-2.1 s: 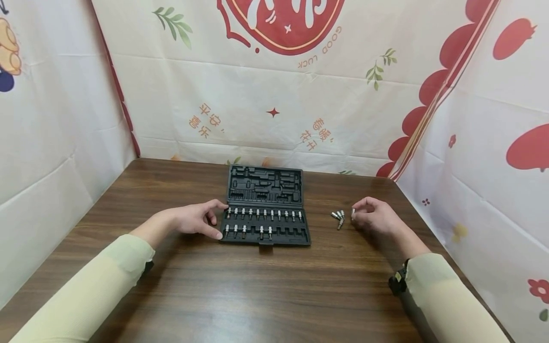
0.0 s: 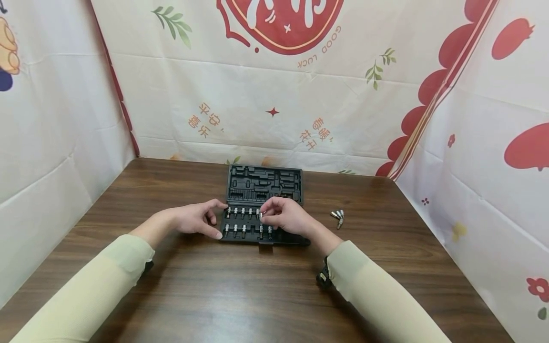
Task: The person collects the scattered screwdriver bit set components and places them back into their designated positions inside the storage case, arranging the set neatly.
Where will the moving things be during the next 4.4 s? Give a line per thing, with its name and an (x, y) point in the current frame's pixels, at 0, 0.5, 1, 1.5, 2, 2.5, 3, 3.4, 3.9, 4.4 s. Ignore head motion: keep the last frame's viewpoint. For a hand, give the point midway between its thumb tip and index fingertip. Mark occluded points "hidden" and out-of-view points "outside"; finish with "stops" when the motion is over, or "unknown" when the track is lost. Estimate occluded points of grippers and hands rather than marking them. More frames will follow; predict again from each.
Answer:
silver screwdriver bit socket: (261, 217) (255, 223) (253, 229) stops
right hand: (270, 217) (264, 223) (261, 227) (261, 228) (261, 229) (261, 229) (268, 225) (267, 228) (268, 227) (300, 217)

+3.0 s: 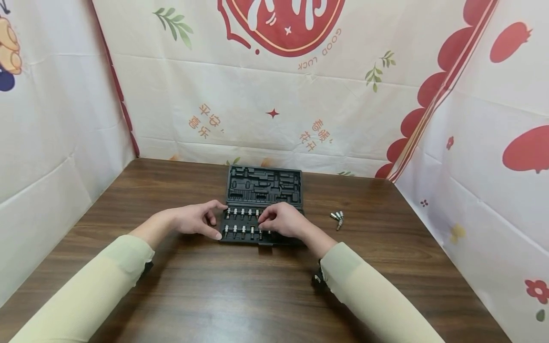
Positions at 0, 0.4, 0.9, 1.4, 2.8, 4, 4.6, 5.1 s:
silver screwdriver bit socket: (340, 224) (340, 224) (340, 224) hidden (340, 224) (333, 220) (324, 216) (313, 213)
right hand: (267, 226) (267, 228) (267, 228) (300, 218) (349, 224) (343, 221) (332, 215) (321, 214)

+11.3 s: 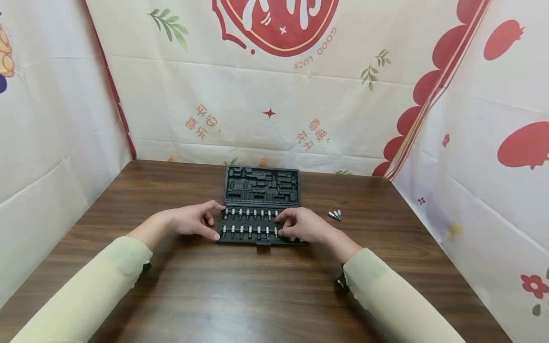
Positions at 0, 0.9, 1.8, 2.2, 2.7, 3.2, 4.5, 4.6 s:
silver screwdriver bit socket: (340, 212) hidden (339, 213) (340, 212) (342, 213) (346, 212) (332, 198) (328, 199)
right hand: (287, 227) (341, 208) (348, 211) (348, 213) (351, 214) (354, 214) (340, 199) (337, 199)

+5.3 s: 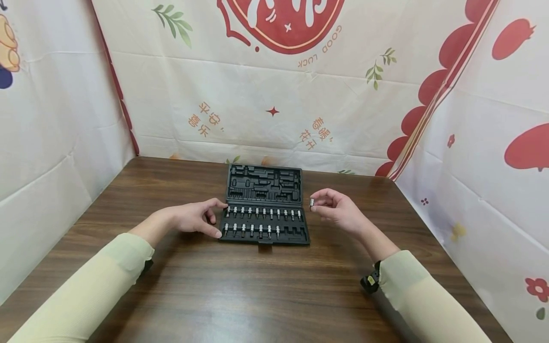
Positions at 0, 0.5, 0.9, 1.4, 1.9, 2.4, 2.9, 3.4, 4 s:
silver screwdriver bit socket: (312, 204) (299, 213) (293, 219) (290, 225) (288, 228) stops
right hand: (320, 204) (309, 213) (302, 220) (300, 226) stops

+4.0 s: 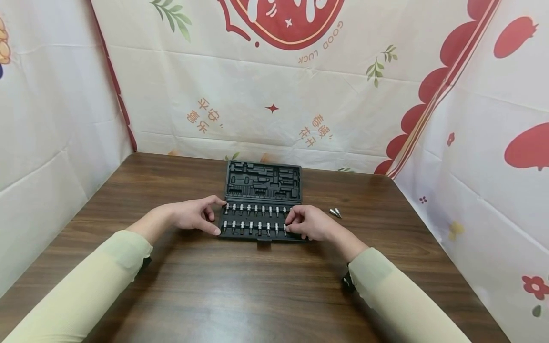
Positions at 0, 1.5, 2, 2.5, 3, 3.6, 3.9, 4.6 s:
right hand: (297, 227) (298, 227) (302, 225) (319, 217) (340, 215) (354, 210) (351, 210) (346, 212)

